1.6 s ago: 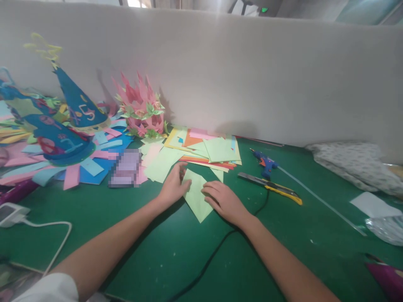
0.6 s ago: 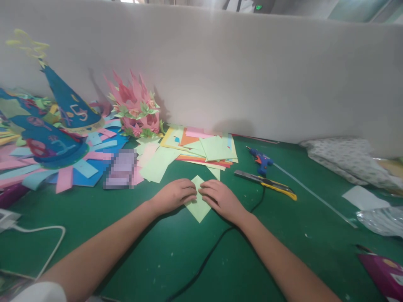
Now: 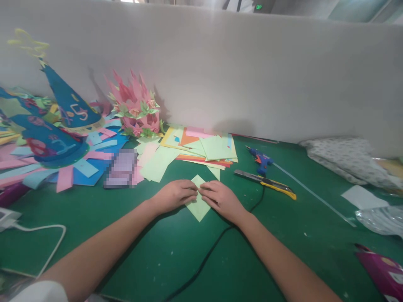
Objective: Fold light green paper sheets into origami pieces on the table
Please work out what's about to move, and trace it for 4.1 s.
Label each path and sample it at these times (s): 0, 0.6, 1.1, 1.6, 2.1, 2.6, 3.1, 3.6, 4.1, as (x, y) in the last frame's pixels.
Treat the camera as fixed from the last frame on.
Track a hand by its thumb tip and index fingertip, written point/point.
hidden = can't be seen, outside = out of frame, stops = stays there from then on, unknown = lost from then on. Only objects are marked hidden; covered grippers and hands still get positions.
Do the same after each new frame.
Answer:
left hand: (197, 198)/(198, 197) (196, 198)/(197, 194) (196, 197)/(199, 188) (196, 199)/(194, 189) (190, 197)/(185, 194) (187, 198)/(178, 195) (184, 195)/(180, 192) (184, 198)/(175, 193) (182, 198)/(177, 195)

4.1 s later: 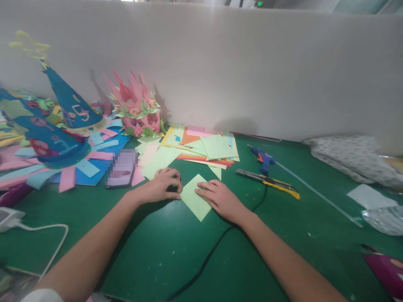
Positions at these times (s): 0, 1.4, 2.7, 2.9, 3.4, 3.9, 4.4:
left hand: (183, 197)/(178, 194) (180, 191)/(177, 193) (188, 193)/(200, 186) (193, 195)/(198, 190) stops

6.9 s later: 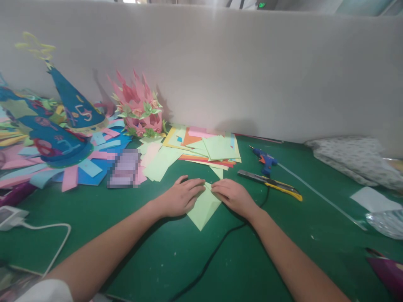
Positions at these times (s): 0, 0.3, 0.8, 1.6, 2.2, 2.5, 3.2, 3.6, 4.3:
right hand: (215, 193)/(210, 194) (215, 193)/(210, 193) (215, 192)/(210, 194) (222, 190)/(215, 193) (233, 186)/(232, 196) (229, 184)/(223, 184) (216, 187)/(202, 182) (218, 188)/(201, 182) (227, 187)/(216, 186)

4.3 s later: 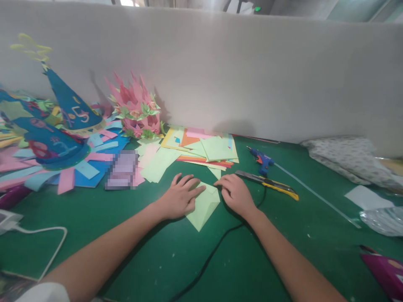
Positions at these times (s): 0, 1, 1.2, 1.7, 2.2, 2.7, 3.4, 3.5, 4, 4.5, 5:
left hand: (193, 198)/(205, 189) (193, 198)/(202, 189) (193, 198)/(202, 190) (201, 208)/(203, 189) (188, 184)/(189, 177) (187, 183)/(188, 181) (186, 189)/(189, 194) stops
right hand: (225, 187)/(214, 187) (211, 189)/(205, 194) (208, 192)/(205, 194) (208, 195)/(203, 198) (210, 194)/(203, 196) (208, 195)/(197, 189) (209, 195)/(197, 187) stops

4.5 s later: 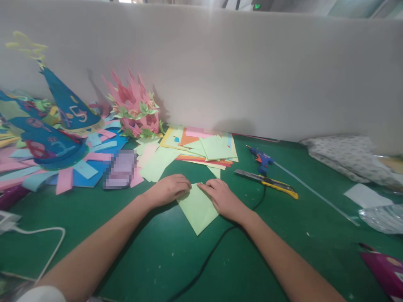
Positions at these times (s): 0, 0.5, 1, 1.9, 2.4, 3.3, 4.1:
left hand: (187, 189)/(190, 195) (186, 189)/(189, 194) (187, 190)/(189, 195) (186, 193)/(191, 195) (184, 189)/(190, 193) (187, 188)/(182, 186) (196, 195)/(195, 198)

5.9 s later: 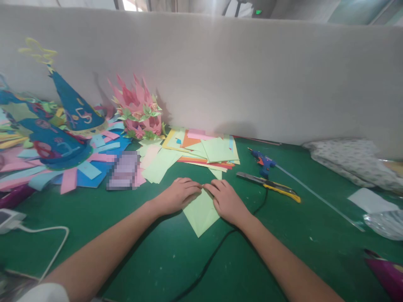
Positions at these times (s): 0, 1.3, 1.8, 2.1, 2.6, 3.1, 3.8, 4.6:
light green origami paper: (200, 210) (202, 207) (202, 206) (202, 209) (203, 199) (207, 190) (205, 190) (202, 198)
left hand: (198, 195)/(203, 194) (192, 194)/(205, 191) (193, 190)/(195, 185) (199, 200)/(191, 190) (197, 189)/(195, 190) (196, 190)/(194, 186) (195, 187)/(189, 182) (180, 200)/(195, 201)
right hand: (215, 196)/(203, 187) (227, 192)/(216, 195) (214, 190)/(212, 186) (207, 200)/(204, 187) (213, 194)/(211, 178) (220, 183)/(216, 188) (216, 191)/(216, 178) (223, 200)/(213, 204)

